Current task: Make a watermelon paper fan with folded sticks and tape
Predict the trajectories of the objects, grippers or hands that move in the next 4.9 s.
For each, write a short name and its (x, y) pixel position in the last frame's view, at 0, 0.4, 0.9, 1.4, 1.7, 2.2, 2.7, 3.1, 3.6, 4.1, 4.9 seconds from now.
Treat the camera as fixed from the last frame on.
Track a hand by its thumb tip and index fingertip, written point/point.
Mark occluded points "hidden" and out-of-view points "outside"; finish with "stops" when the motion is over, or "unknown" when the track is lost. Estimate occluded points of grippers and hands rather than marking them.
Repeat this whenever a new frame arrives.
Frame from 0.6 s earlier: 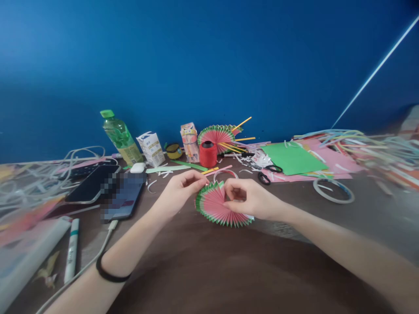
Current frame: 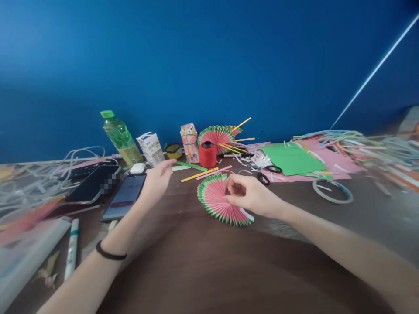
pink and green pleated watermelon paper fan: (221, 202) (226, 208) (225, 205) (226, 202) (231, 208) (231, 205) (229, 204) (230, 206) (230, 209) (228, 205) (235, 210)
left hand: (169, 167)/(176, 162) (218, 192)/(219, 180) (212, 186)/(213, 181) (217, 191)/(219, 187) (223, 199)/(226, 194) (227, 203)/(230, 197) (229, 204)/(231, 202) (230, 206)/(233, 200) (218, 198)/(231, 192) (214, 189)/(219, 184) (227, 203)/(231, 196)
right hand: (226, 199)/(235, 196) (224, 203)/(236, 201) (231, 189)/(228, 187) (231, 198)/(234, 188) (231, 197)/(241, 188) (231, 199)/(241, 190) (231, 202)/(240, 193) (230, 202)/(240, 195) (226, 202)/(237, 195) (239, 184)/(248, 177) (234, 201)/(247, 194)

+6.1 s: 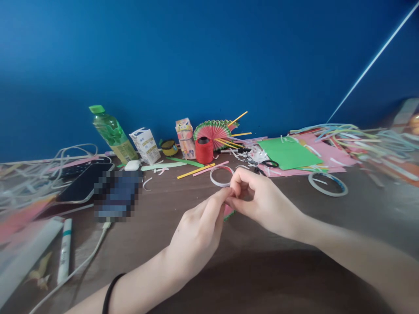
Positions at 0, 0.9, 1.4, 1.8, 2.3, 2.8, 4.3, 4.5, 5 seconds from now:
pink and green pleated watermelon paper fan: (228, 209) (229, 210) (226, 210) (227, 206) (231, 194) (231, 194) (240, 215) stops
left hand: (222, 208)/(231, 192) (221, 211)/(233, 191) (220, 210)/(228, 185) (212, 207)/(225, 175) (203, 193)/(206, 159) (205, 189)/(208, 159) (211, 199)/(224, 175) (211, 201)/(227, 177) (212, 195)/(225, 179)
right hand: (231, 201)/(239, 196) (230, 199)/(242, 198) (235, 203)/(243, 208) (235, 202)/(235, 199) (245, 171)/(242, 170) (237, 188)/(241, 192) (232, 213)/(246, 214) (233, 216)/(247, 216) (237, 224)/(248, 221)

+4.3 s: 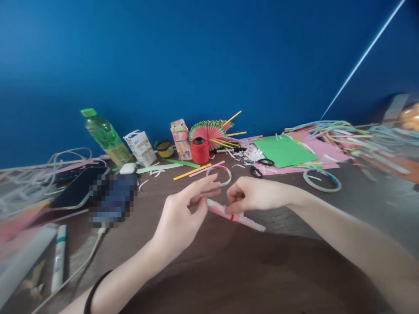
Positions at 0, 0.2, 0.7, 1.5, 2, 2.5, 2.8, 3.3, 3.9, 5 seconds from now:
pink and green pleated watermelon paper fan: (232, 215) (233, 217) (231, 218) (214, 206) (209, 197) (207, 191) (205, 190) (206, 189) (212, 194) (210, 188)
left hand: (203, 201)/(216, 176) (204, 203)/(218, 179) (205, 197)/(217, 180) (214, 220)/(207, 213) (202, 207)/(201, 208) (202, 200)/(198, 204) (204, 200)/(197, 201) (200, 198)/(200, 200) (206, 197)/(208, 193) (207, 198)/(208, 197)
right hand: (224, 214)/(239, 214) (225, 218)/(240, 216) (230, 225)/(242, 221) (224, 210)/(228, 210) (215, 209)/(209, 203) (211, 202)/(202, 199) (212, 200)/(202, 197) (213, 200)/(204, 195) (216, 198)/(210, 192) (217, 198)/(214, 195)

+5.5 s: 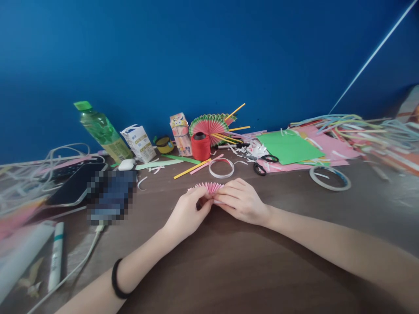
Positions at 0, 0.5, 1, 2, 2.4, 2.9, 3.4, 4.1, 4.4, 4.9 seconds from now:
left hand: (209, 201)/(211, 204) (207, 201)/(210, 201) (208, 205)/(207, 206) (209, 204)/(209, 204) (206, 205)/(209, 203) (206, 203)/(207, 202) (205, 202)/(206, 204) (199, 193)/(202, 197) (201, 191)/(203, 195) (208, 195)/(211, 197)
right hand: (217, 202)/(215, 200) (217, 201)/(215, 199) (217, 203)/(215, 204) (217, 204)/(215, 202) (217, 202)/(214, 201) (218, 200)/(216, 198) (218, 199)/(215, 197) (219, 195)/(213, 191) stops

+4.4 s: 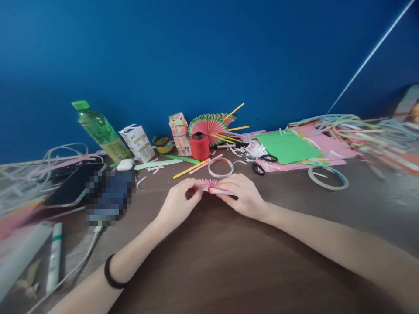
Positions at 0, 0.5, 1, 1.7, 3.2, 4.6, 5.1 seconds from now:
pink and green pleated watermelon paper fan: (209, 186) (210, 186) (210, 186) (211, 188) (213, 182) (213, 192) (216, 195)
left hand: (200, 191)/(202, 195) (207, 195)/(210, 196) (208, 197)/(210, 201) (208, 197)/(207, 202) (192, 180)/(190, 181) (208, 194)/(209, 194) (211, 196)/(209, 197)
right hand: (218, 193)/(212, 190) (217, 195)/(213, 193) (217, 196)/(214, 195) (216, 200)/(214, 198) (222, 184)/(220, 181) (214, 194)/(217, 199) (212, 198)/(220, 201)

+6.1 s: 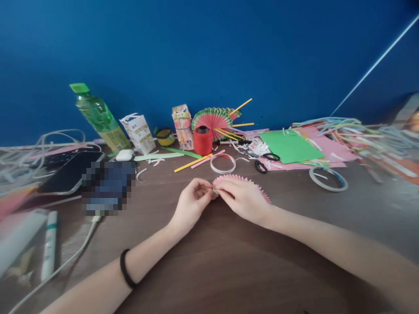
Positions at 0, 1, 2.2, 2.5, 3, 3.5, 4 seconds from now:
pink and green pleated watermelon paper fan: (240, 183) (238, 183) (238, 182) (237, 182) (235, 182) (233, 182) (227, 184)
left hand: (216, 192)/(211, 189) (215, 193)/(208, 189) (216, 193)/(211, 190) (216, 193)/(211, 190) (216, 193)/(210, 191) (215, 193)/(210, 191) (209, 187)/(203, 185)
right hand: (221, 190)/(217, 194) (219, 192)/(215, 193) (219, 191)/(215, 195) (218, 194)/(216, 198) (219, 190)/(216, 197) (218, 191)/(214, 194) (227, 176)/(227, 180)

